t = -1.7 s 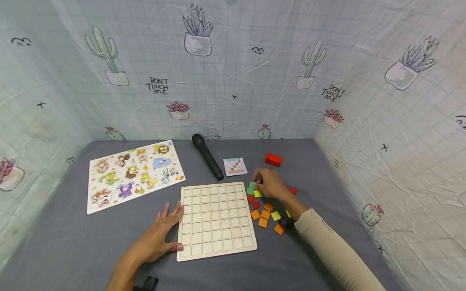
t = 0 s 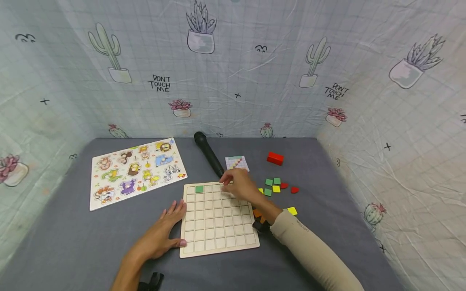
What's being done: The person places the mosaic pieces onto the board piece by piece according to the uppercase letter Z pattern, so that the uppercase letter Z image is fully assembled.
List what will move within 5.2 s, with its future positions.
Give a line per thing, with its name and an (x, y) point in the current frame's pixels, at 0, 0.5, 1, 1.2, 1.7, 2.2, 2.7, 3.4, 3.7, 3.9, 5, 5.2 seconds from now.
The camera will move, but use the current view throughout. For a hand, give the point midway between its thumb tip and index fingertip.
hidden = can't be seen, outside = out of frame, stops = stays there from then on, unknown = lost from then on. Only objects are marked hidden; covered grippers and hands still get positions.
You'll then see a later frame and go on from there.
green square tile: (252, 189) (252, 189) (250, 188) (236, 188) (210, 189) stops
green square tile: (269, 182) (269, 182) (269, 182) (269, 182) (269, 182) (269, 182) (269, 182) (269, 182) (262, 182) (252, 180) (216, 188) (217, 189)
right hand: (219, 187) (250, 190) (246, 187) (235, 187) (210, 188) (207, 190) (239, 186) (266, 183) (260, 182) (250, 181) (215, 188) (219, 187)

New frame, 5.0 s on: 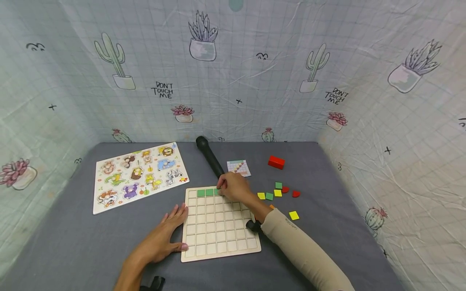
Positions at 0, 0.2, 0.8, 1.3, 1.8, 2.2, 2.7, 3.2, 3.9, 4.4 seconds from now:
green square tile: (269, 196) (269, 196) (269, 196) (269, 196) (269, 194) (251, 190) (229, 191) stops
right hand: (216, 192) (220, 190) (251, 191) (266, 196) (265, 195) (249, 189) (230, 189) (226, 190) (258, 187) (276, 186)

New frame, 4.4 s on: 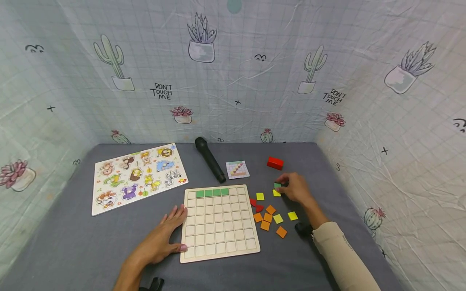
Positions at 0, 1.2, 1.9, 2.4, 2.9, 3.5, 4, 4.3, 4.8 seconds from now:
green square tile: (277, 186) (236, 189) (233, 191) stops
red quarter-circle tile: (284, 190) (284, 190) (284, 190) (284, 190) (284, 190) (269, 188) (238, 196) (234, 198) (234, 199)
right hand: (275, 186) (236, 189) (237, 191) (264, 190) (283, 191) (270, 188) (238, 195) (232, 198) (240, 193)

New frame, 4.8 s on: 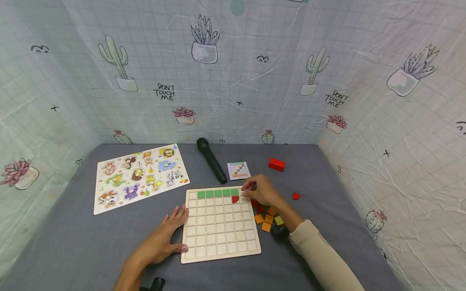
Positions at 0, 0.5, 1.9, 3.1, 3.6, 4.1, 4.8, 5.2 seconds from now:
yellow square tile: (273, 197) (273, 197) (227, 200) stops
red quarter-circle tile: (296, 196) (296, 196) (296, 196) (296, 196) (296, 196) (292, 197) (267, 193) (235, 203)
right hand: (241, 194) (268, 198) (227, 199) (257, 192) (293, 195) (294, 199) (265, 194) (235, 203)

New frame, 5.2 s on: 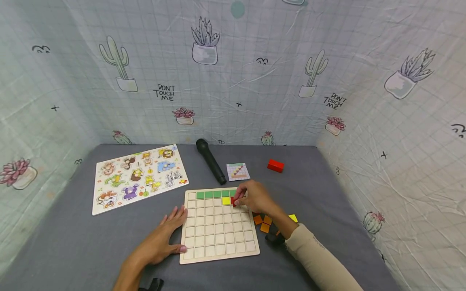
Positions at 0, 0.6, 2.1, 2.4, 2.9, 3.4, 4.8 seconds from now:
red quarter-circle tile: (234, 203) (226, 210) stops
yellow square tile: (261, 199) (261, 199) (253, 197) (234, 202) (219, 209) stops
right hand: (234, 203) (223, 209) (248, 197) (232, 202) (217, 208) (223, 202) (257, 211)

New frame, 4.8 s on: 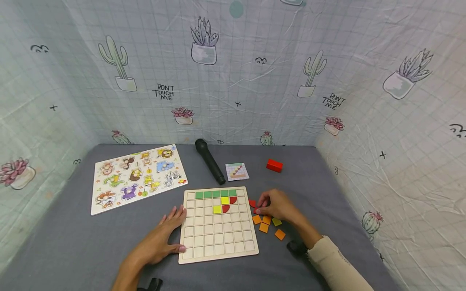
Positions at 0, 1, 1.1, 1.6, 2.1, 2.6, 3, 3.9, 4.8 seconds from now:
red quarter-circle tile: (258, 210) (222, 216) (218, 218) stops
yellow square tile: (277, 221) (277, 221) (277, 221) (277, 221) (277, 221) (277, 221) (277, 221) (276, 221) (231, 216)
right hand: (256, 211) (222, 216) (218, 217) (214, 218) (219, 212) (226, 207) (254, 202) (275, 222) (229, 216)

